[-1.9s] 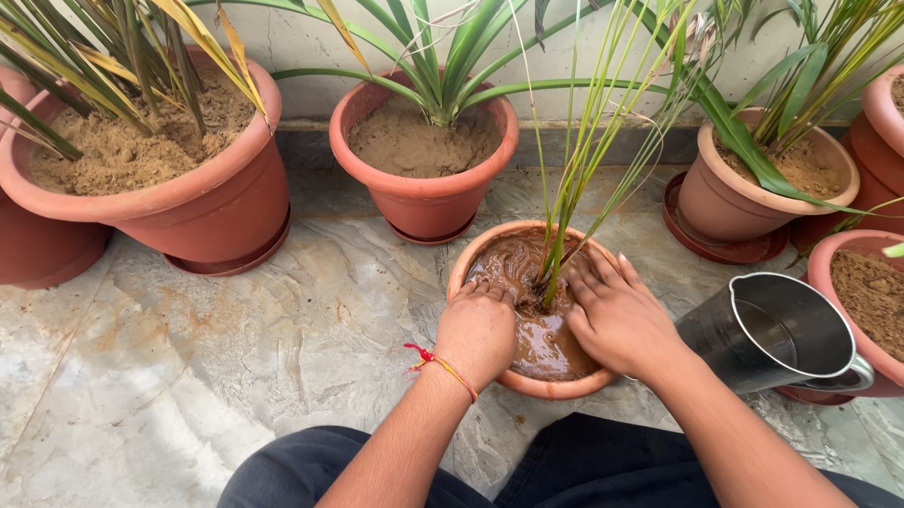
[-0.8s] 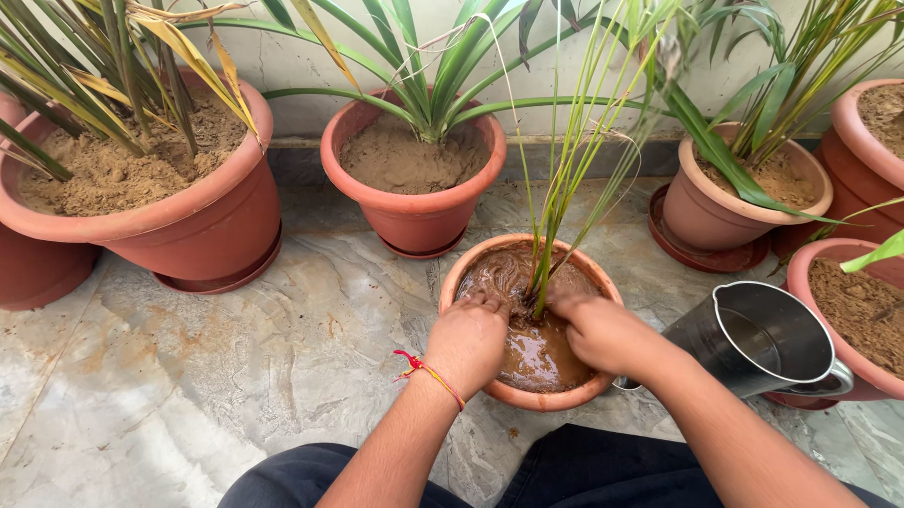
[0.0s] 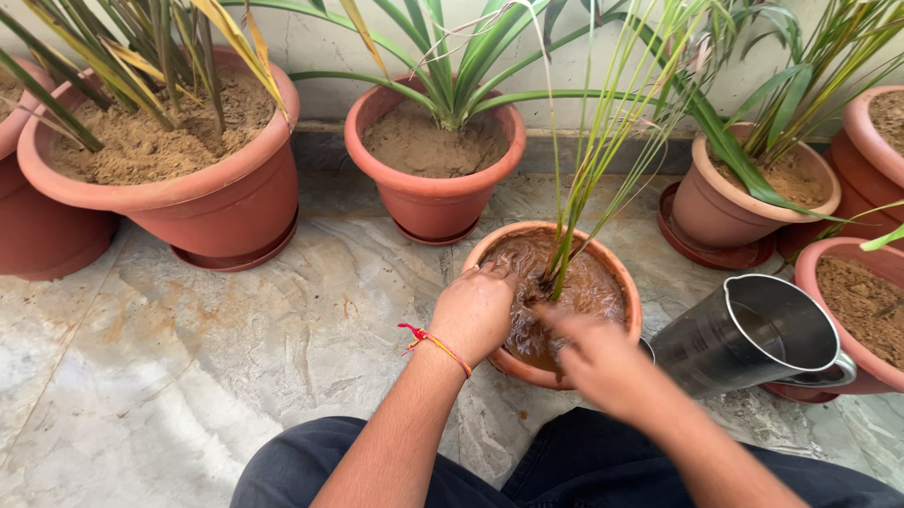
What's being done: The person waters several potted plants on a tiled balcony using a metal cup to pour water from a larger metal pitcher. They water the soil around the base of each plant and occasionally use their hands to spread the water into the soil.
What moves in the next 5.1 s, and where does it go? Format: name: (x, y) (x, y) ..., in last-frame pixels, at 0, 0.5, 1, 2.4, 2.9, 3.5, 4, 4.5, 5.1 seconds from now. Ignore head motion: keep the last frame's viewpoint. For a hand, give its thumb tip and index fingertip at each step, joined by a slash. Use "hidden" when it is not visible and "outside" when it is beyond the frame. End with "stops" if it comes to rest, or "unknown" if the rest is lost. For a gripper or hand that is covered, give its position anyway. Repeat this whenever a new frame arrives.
left hand: (502, 300)/(510, 285) (494, 289)/(507, 272) (483, 286)/(495, 274) (534, 334)/(518, 281) (532, 340)/(515, 300) (594, 297)/(592, 282) (746, 300)/(760, 284) (736, 267)/(748, 293) (791, 288)/(793, 292)
right hand: (570, 346)/(540, 309) (557, 319)/(527, 309) (498, 329)/(494, 286) (605, 338)/(575, 294) (587, 348)/(571, 308) (765, 266)/(738, 260) (703, 345)/(685, 335) (807, 266)/(796, 280) (843, 274)/(831, 275)

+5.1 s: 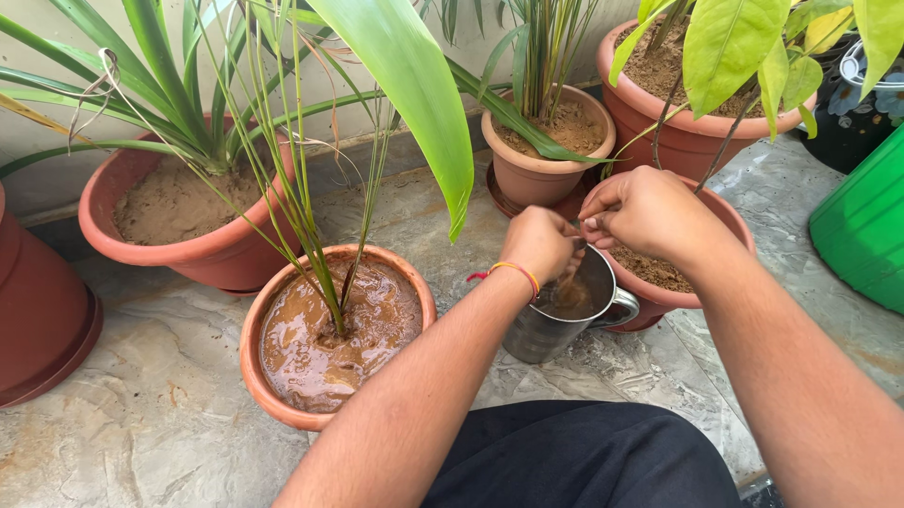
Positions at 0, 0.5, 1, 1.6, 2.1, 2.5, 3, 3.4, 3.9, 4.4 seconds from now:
small steel cup: (456, 351) (456, 351) (460, 354) (438, 292) (359, 258) (310, 268) (323, 273) stops
left hand: (576, 241)/(580, 242) (525, 250)/(535, 247) (333, 327)/(331, 318) (307, 326)/(304, 319) (314, 315)/(317, 319) (353, 315)/(351, 299) (352, 328)/(351, 311) (357, 324)/(353, 313) (349, 325)/(354, 308) (345, 307)/(344, 299)
right hand: (591, 222)/(585, 225) (559, 243)/(549, 237) (471, 378)/(456, 330) (450, 299)/(463, 236) (383, 261)/(394, 194) (359, 298)/(349, 211) (371, 308)/(354, 233) (371, 310)/(353, 233) (357, 307)/(361, 233) (375, 305)/(359, 225)

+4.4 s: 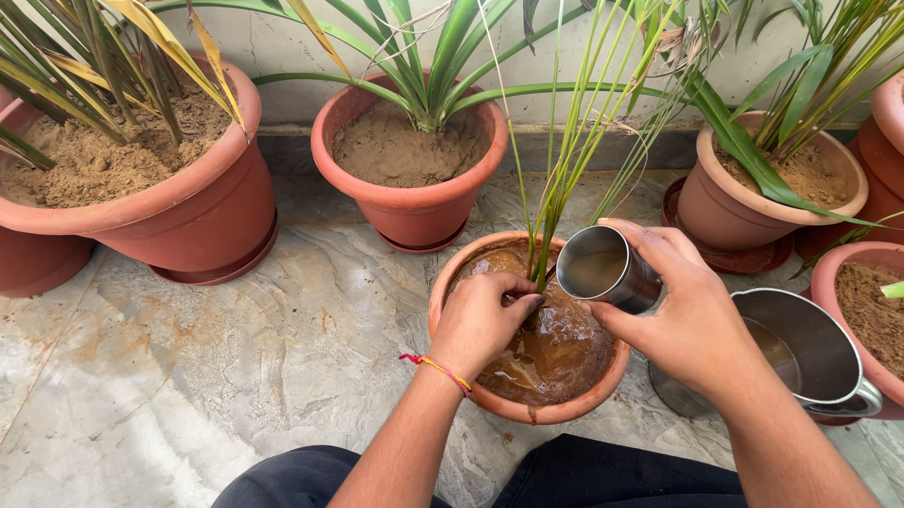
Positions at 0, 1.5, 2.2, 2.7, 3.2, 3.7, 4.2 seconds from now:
small steel cup: (607, 270) (605, 267) (600, 273) (593, 273) (620, 217) (605, 213) (599, 211)
left hand: (536, 299)/(531, 289) (520, 308)/(528, 296) (536, 307)/(528, 302) (530, 311)/(529, 302) (501, 267)/(507, 258) (526, 279)/(522, 271) (530, 271)/(522, 271)
right hand: (598, 312)/(606, 223) (597, 311)/(602, 222) (597, 314)/(587, 232) (590, 313)/(584, 228) (605, 265)/(625, 184) (588, 255)/(613, 168) (579, 255)/(604, 159)

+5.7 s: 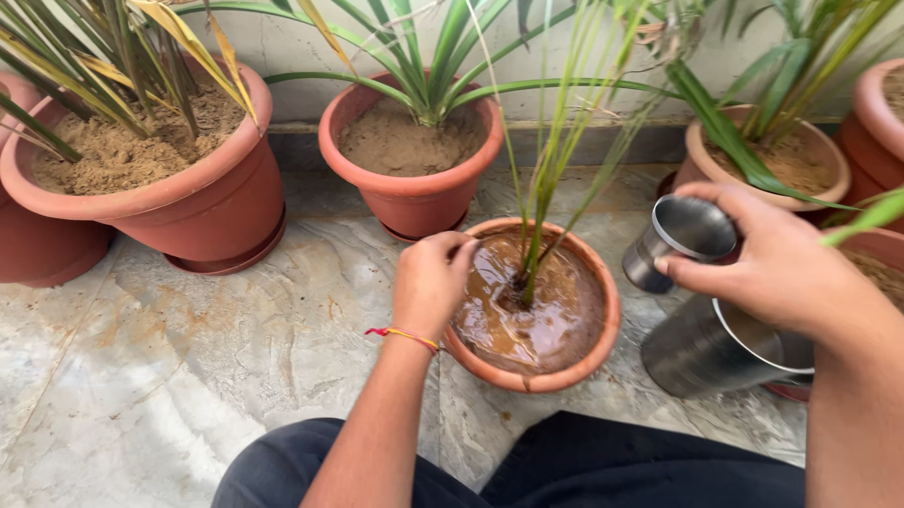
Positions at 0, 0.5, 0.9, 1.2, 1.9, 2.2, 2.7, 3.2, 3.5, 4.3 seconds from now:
small terracotta pot with thin grassy plant: (528, 305) (528, 305) (528, 305) (528, 305) (523, 297) (533, 265) (539, 228) (565, 171) (572, 158) (619, 188)
small steel cup: (679, 243) (628, 318) (618, 332) (615, 340) stops
left hand: (475, 241)/(470, 239) (435, 281)/(437, 261) (436, 301)/(428, 281) (440, 313)/(431, 339) (423, 284)/(455, 298) (406, 260)/(441, 257) (428, 242)/(454, 233) (420, 240)/(449, 228) (422, 241)/(447, 229) (586, 300)/(586, 293)
right hand: (660, 265)/(685, 200) (630, 346)/(648, 290) (604, 359)/(625, 312) (630, 284)/(613, 285) (609, 305)/(599, 298) (604, 292)/(601, 275) (582, 268)/(582, 258) (587, 202)/(621, 212) (600, 173)/(616, 177) (680, 296)/(676, 294)

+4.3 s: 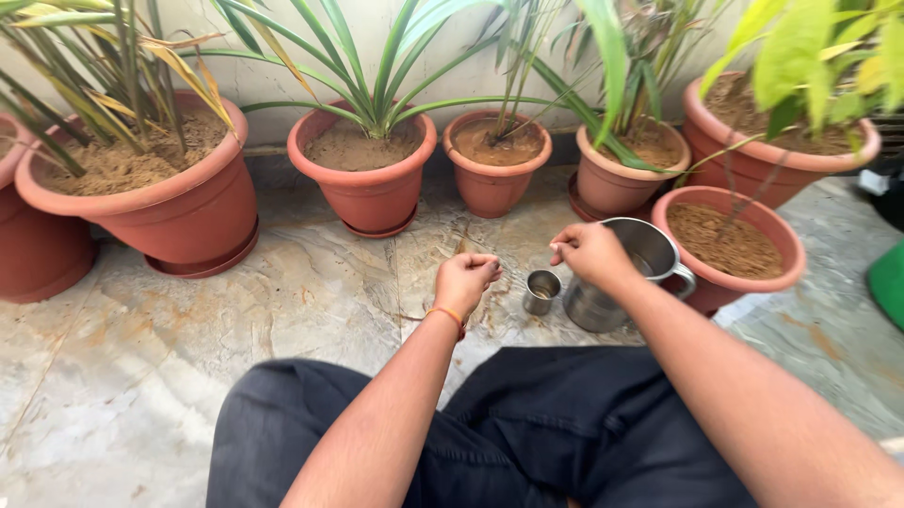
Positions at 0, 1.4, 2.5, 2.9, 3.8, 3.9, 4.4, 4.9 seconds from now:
small steel cup: (541, 292) (535, 305) (363, 333) (370, 328) (363, 328) (363, 328) hidden hidden
large steel pitcher: (621, 275) (600, 291) (399, 268) stops
terracotta pot with broad-leaved sapling and saucer: (723, 251) (723, 251) (723, 251) (712, 267) (556, 281) (544, 279) (551, 282) (537, 276)
left hand: (495, 259)/(498, 257) (539, 323)/(529, 286) (369, 347)/(348, 314) (380, 348)/(353, 310) (503, 304)/(505, 304) (494, 304)/(501, 307) (397, 330)/(368, 315) (386, 331)/(375, 317)
right hand: (556, 246)/(555, 247) (595, 309)/(612, 298) (457, 268)/(463, 225) (675, 279)/(679, 266) (514, 311)/(515, 298) (506, 316)/(506, 302) (504, 314)/(507, 295) (502, 312)/(499, 290)

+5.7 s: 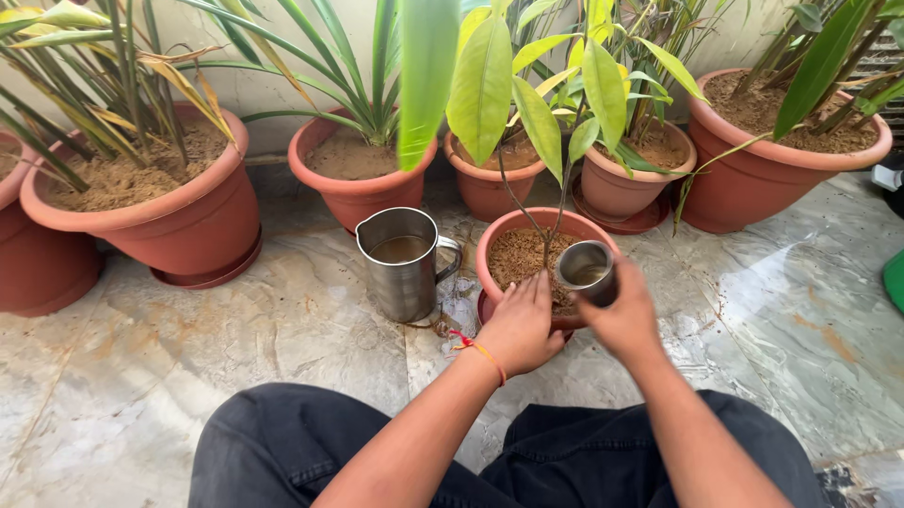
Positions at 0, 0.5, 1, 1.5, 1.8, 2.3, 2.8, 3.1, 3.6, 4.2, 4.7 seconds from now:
small steel cup: (588, 272) (625, 252) (603, 244) (613, 209) (607, 210) (596, 227) stops
left hand: (562, 335)/(537, 269) (557, 339)/(531, 295) (536, 290)/(523, 262) (542, 259)/(538, 251) stops
right hand: (575, 299)/(603, 257) (613, 283)/(643, 235) (597, 273)/(618, 227) (600, 239)/(625, 188) (596, 235)/(619, 184) (589, 249)/(600, 197) (583, 251)/(585, 194) (583, 250)/(582, 193) (578, 252)/(586, 193) (579, 250)/(598, 203) (582, 250)/(591, 196)

